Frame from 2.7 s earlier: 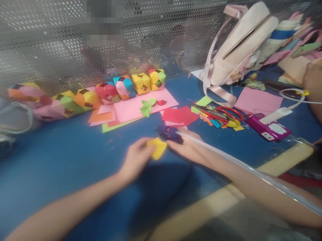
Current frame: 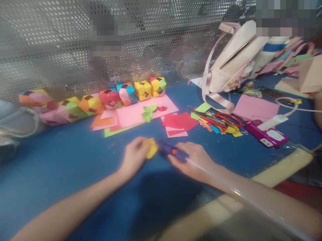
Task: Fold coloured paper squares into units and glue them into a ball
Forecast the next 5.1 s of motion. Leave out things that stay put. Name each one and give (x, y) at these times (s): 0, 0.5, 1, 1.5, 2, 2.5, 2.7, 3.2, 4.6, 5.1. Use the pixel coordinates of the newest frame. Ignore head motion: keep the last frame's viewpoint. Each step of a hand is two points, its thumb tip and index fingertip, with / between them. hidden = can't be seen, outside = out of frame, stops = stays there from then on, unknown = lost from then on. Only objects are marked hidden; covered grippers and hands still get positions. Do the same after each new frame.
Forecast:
dark blue hot glue gun: (172, 152) (169, 136) (157, 135) (156, 135) (156, 135) (156, 135) (156, 135) (156, 135) (57, 145) (54, 143)
folded yellow paper unit: (151, 148) (153, 152) (158, 158) (163, 163) (163, 163) (165, 165) (164, 165) (163, 166) hidden hidden
left hand: (150, 144)/(151, 144) (151, 148)/(151, 147) (157, 153)/(156, 152) (161, 156)/(161, 156) (160, 154)/(161, 158) (162, 157)/(163, 160) (162, 157)/(163, 160) (164, 159)/(164, 158) unknown
right hand: (172, 154)/(176, 156) (166, 140)/(164, 140) (158, 143)/(156, 139) (166, 155)/(167, 157) (169, 157)/(166, 158) (168, 156)/(168, 157) (169, 155)/(168, 157) (170, 160)/(172, 164) (44, 166)/(60, 169) (40, 167)/(56, 167)

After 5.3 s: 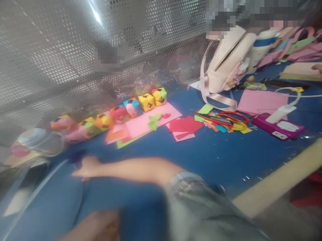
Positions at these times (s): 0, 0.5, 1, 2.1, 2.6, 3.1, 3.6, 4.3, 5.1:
folded yellow paper unit: hidden (164, 186) (180, 143) (183, 145) (184, 146) stops
right hand: (71, 180)/(81, 179) (140, 156)/(140, 159) (182, 138)/(182, 139) (183, 136)/(182, 138) (184, 138)/(184, 141) (185, 139)/(187, 142) (184, 137)/(184, 141) (187, 142)/(190, 144) (185, 139)/(184, 141)

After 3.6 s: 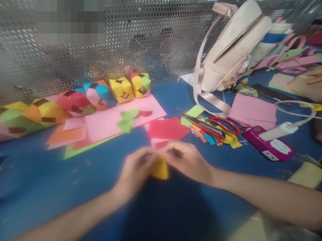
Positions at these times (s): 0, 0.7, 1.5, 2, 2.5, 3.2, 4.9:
left hand: (158, 154)/(160, 158) (162, 160)/(161, 166) (158, 155)/(160, 159) (161, 158)/(160, 162) (161, 158)/(160, 162) (163, 161)/(161, 162) (158, 155)/(155, 157)
right hand: (163, 154)/(162, 158) (166, 161)/(170, 165) (164, 156)/(163, 159) (164, 159)/(167, 163) (163, 160)/(167, 163) (163, 157)/(166, 162) (202, 196)/(188, 210)

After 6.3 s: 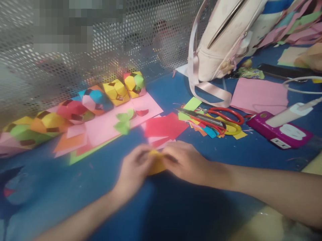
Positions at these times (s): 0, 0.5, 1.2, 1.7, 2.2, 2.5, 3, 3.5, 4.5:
folded yellow paper unit: (156, 163) (158, 166) (161, 166) (162, 171) (160, 169) (161, 169) (162, 172) (161, 171) (159, 164)
left hand: (155, 154)/(155, 152) (155, 154)/(160, 156) (153, 154)/(158, 155) (156, 157)/(161, 158) (154, 155)/(158, 157) (156, 157)/(159, 159) (157, 160)/(159, 163) (156, 158)/(159, 158) (156, 155)/(157, 149)
right hand: (163, 156)/(167, 162) (165, 157)/(174, 165) (163, 154)/(166, 159) (164, 156)/(167, 162) (163, 154)/(165, 162) (162, 156)/(165, 161) (164, 158)/(166, 163) (164, 157)/(167, 162) (162, 154)/(165, 158)

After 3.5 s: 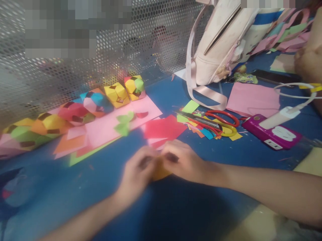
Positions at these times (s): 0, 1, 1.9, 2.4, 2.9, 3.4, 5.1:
folded yellow paper unit: (161, 171) (159, 165) (159, 165) (160, 163) (159, 165) (159, 169) hidden
left hand: (156, 158)/(159, 159) (156, 156)/(156, 150) (154, 155)/(157, 154) (153, 155)/(154, 156) (155, 155)/(158, 156) (157, 155)/(159, 155) unknown
right hand: (164, 157)/(166, 163) (161, 155)/(165, 158) (161, 152)/(162, 157) (163, 152)/(163, 156) (162, 153)/(165, 159) (163, 154)/(168, 162) (168, 138)/(167, 136)

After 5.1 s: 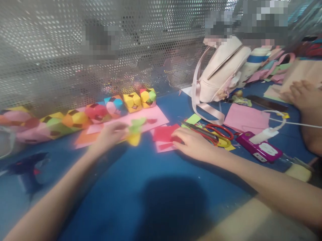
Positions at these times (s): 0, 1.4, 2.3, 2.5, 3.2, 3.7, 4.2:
red paper square: (164, 134) (166, 137) (164, 141) (163, 144) (158, 159) (156, 157) (154, 151)
red paper square: (175, 130) (170, 138) (168, 143) (167, 145) (179, 160) (179, 162) (182, 154)
right hand: (174, 141)/(173, 140) (177, 142)/(180, 148) (171, 148)/(172, 152) (172, 151)/(175, 158) (173, 147)/(172, 149) (177, 148)/(172, 148) (180, 138)/(176, 137)

